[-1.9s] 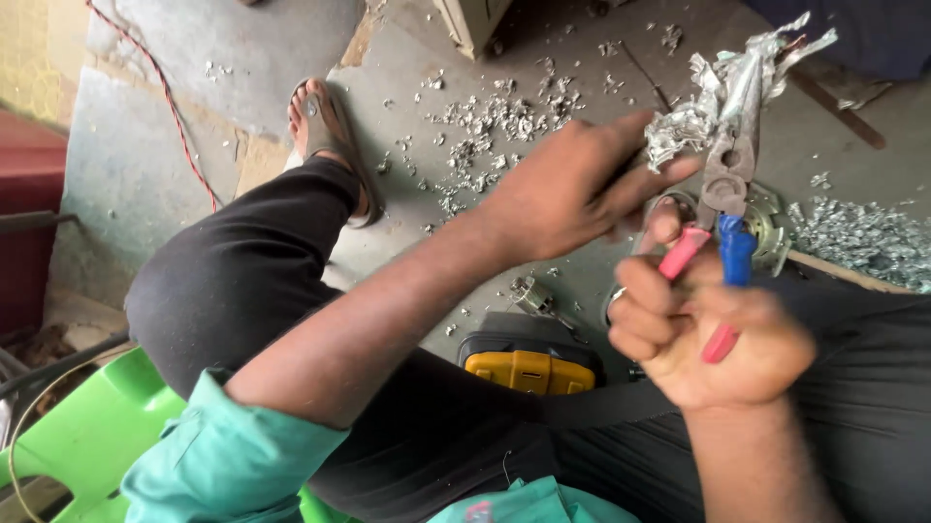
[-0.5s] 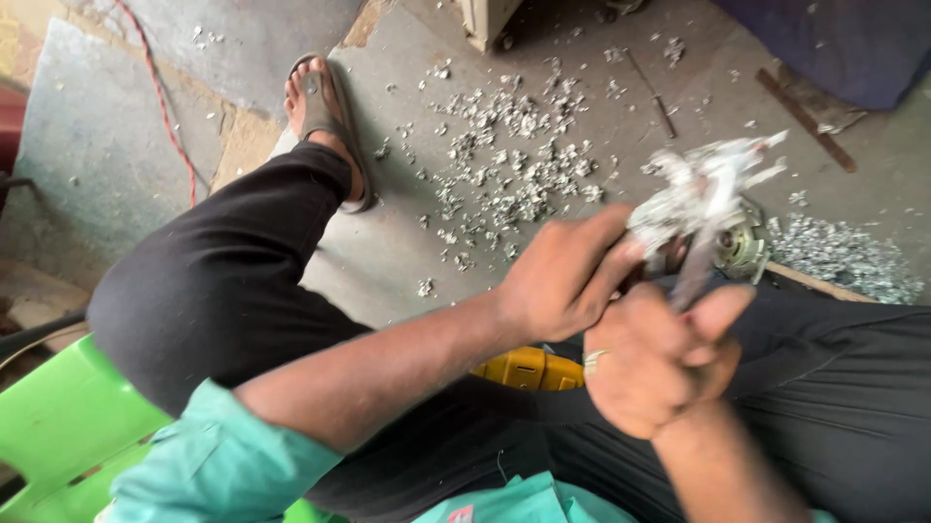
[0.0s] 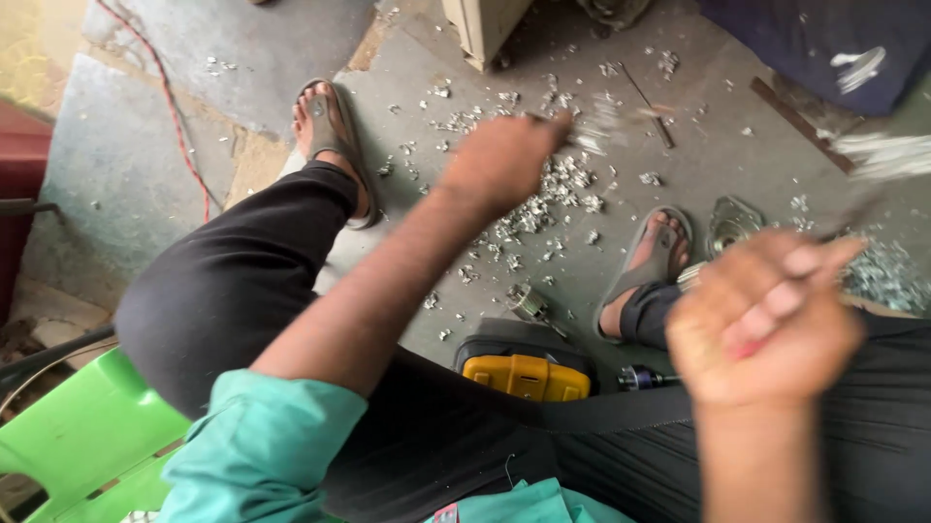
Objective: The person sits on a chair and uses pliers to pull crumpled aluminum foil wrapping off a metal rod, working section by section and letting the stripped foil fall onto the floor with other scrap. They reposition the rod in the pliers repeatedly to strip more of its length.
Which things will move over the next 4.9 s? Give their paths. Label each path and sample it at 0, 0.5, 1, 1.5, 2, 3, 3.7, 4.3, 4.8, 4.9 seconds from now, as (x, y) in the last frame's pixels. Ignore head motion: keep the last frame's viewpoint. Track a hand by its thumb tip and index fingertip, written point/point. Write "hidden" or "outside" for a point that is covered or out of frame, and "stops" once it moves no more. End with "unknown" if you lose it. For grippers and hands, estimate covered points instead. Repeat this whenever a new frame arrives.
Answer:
red and blue handled pliers: (829, 232) (717, 163) (650, 202) (635, 223) (605, 256) (606, 257) (581, 281) (599, 252) (587, 257) (591, 256)
foil-wrapped metal rod: (585, 131) (533, 147) (540, 168) (544, 183) (558, 245) (533, 208) (499, 147) (536, 155) (518, 104) (522, 115)
crumpled foil strip: (887, 154) (684, 89) (657, 142) (632, 161) (611, 204) (588, 200) hidden hidden hidden hidden
left hand: (558, 133)/(578, 120) (486, 166)/(480, 167) (480, 205)/(482, 177) (581, 275)/(548, 230) (600, 344)/(546, 277) (558, 298)/(517, 233) (562, 220)/(504, 161) (574, 190)/(542, 195) (567, 136)/(529, 153) (558, 167)/(514, 166)
right hand: (856, 236)/(810, 278) (714, 206)/(687, 179) (636, 249)/(618, 232) (629, 292)/(598, 264) (599, 299)/(586, 306) (628, 305)/(603, 324) (611, 322)/(603, 336) (624, 291)/(626, 314) (622, 291)/(611, 313) (616, 295)/(610, 316)

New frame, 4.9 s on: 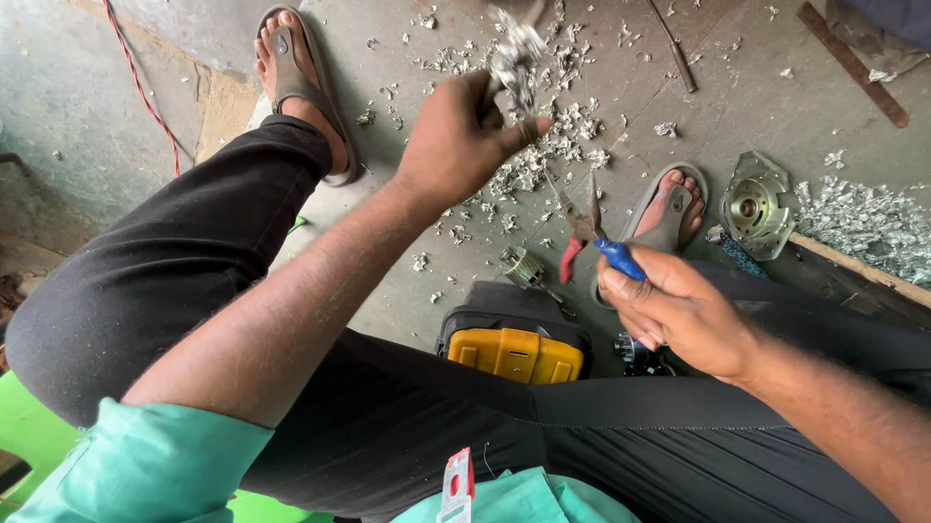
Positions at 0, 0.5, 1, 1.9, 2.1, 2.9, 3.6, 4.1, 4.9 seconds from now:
red and blue handled pliers: (589, 231) (625, 213) (622, 218) (651, 183) (651, 184) (663, 178) (652, 186) (658, 180) (672, 176)
foil-wrapped metal rod: (512, 58) (531, 44) (555, 72) (587, 107) (595, 120) (596, 117) (599, 128) (601, 131) (612, 116)
left hand: (554, 126)/(503, 122) (525, 93)/(497, 94) (538, 119)/(527, 129) (560, 186)/(553, 118) (568, 198)/(562, 133) (579, 191)/(566, 128) (583, 201)/(573, 135) (589, 197)/(584, 143) (582, 153)/(586, 110)
right hand: (614, 277)/(607, 299) (637, 268)/(642, 254) (635, 305)/(636, 292) (660, 260)/(619, 212) (650, 263)/(616, 217) (666, 252)/(634, 197) (661, 258)/(630, 233) (647, 238)/(658, 202) (638, 228)/(642, 236)

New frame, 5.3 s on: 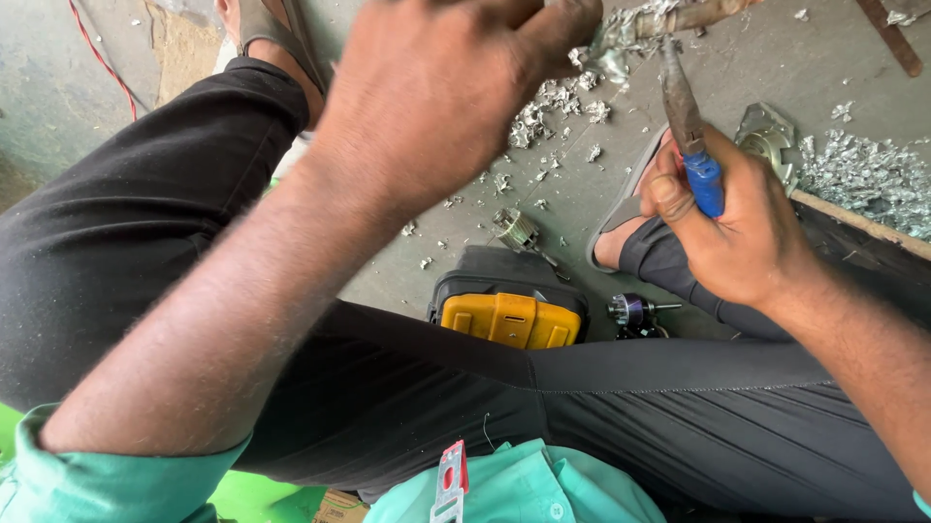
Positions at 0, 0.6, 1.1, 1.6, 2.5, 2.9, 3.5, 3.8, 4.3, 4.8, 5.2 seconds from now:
red and blue handled pliers: (687, 128) (659, 197) (719, 193) (750, 94) (676, 140) (672, 166) (673, 172) (685, 177) (702, 177) (678, 182) (651, 146)
foil-wrapped metal rod: (623, 29) (594, 102) (659, 87) (571, 16) (615, 7) (617, 10) (634, 26) (672, 44) (689, 65) (655, 81) (598, 73)
left hand: (549, 47)/(574, 8) (502, 73)/(535, 47) (635, 123)/(639, 146) (585, 47)/(580, 28) (588, 44)/(590, 48) (584, 55)/(597, 45) (606, 90)/(584, 113) (617, 98)/(618, 107) (621, 125)/(629, 108) (611, 122)/(612, 98) (571, 116)/(552, 118)
right hand: (647, 181)/(665, 187) (633, 262)/(648, 257) (714, 292)/(733, 308) (714, 137)/(760, 132) (662, 194)/(643, 146) (681, 230)/(624, 191) (688, 234)/(626, 200) (726, 244)/(631, 214) (722, 219)/(633, 226) (694, 225)/(656, 275) (646, 183)/(665, 205)

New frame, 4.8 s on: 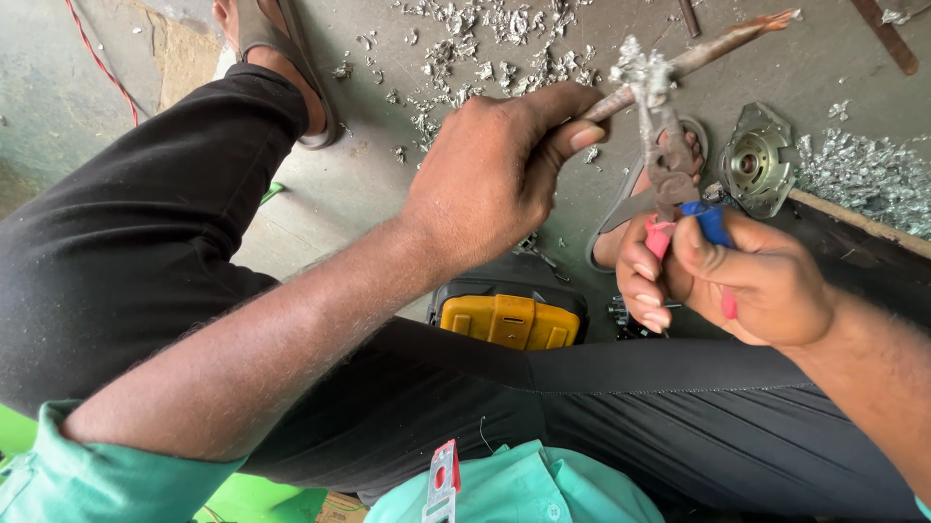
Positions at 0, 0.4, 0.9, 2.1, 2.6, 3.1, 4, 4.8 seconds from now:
red and blue handled pliers: (672, 182) (646, 146) (605, 167) (606, 263) (524, 271) (648, 141) (614, 161) (640, 140)
foil-wrapped metal rod: (646, 81) (591, 75) (542, 123) (432, 238) (472, 333) (594, 129) (506, 19) (559, 103)
left hand: (603, 122)/(604, 99) (565, 117)/(546, 120) (488, 143)/(482, 163) (609, 289)/(641, 96) unknown
right hand: (688, 224)/(651, 274) (642, 183)/(661, 205) (611, 192)/(640, 186) (563, 311)/(598, 281) (533, 235)/(524, 230) (618, 172)/(638, 174) (594, 216)/(618, 213) (657, 171)/(657, 90)

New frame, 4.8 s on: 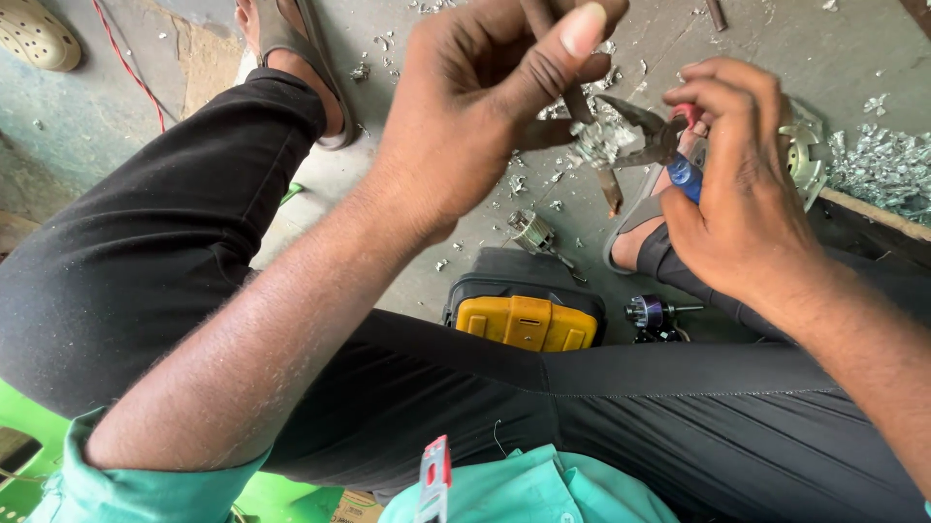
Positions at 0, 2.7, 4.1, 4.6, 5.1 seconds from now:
red and blue handled pliers: (662, 142) (649, 195) (703, 106) (673, 132) (655, 151)
foil-wrapped metal rod: (579, 110) hidden (565, 127) (581, 132) (573, 147)
right hand: (679, 174)/(681, 92) (688, 181)/(688, 168) (748, 154)/(705, 71) (726, 154)/(684, 99) (680, 172)/(682, 131)

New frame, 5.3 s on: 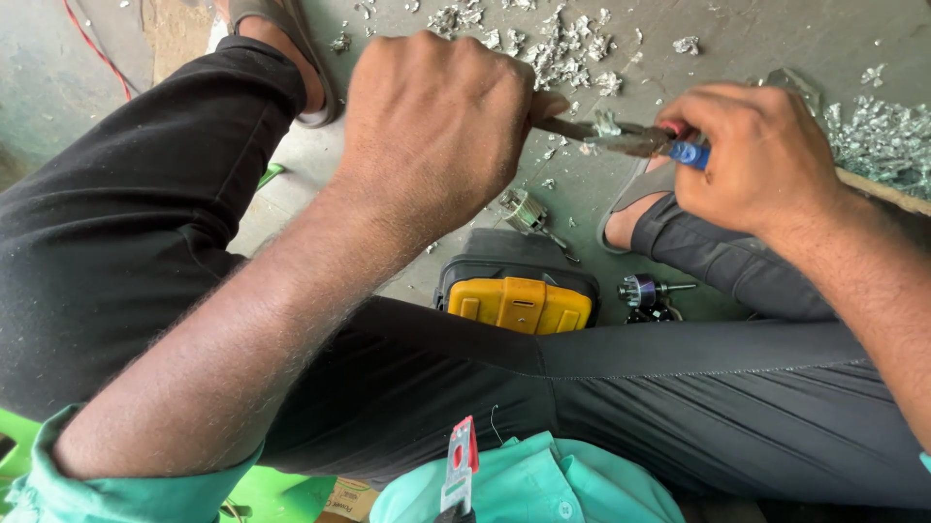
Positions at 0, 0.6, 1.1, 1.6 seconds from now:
red and blue handled pliers: (649, 141) (677, 108) (713, 83) (779, 49)
foil-wrapped metal rod: (567, 129) (574, 133) (608, 121) hidden
left hand: (556, 99)/(487, 111) (550, 126)/(523, 170) (566, 149)/(563, 193) (511, 100)/(525, 134)
right hand: (674, 148)/(668, 124) (754, 105)/(747, 91) (782, 41)/(780, 34) outside

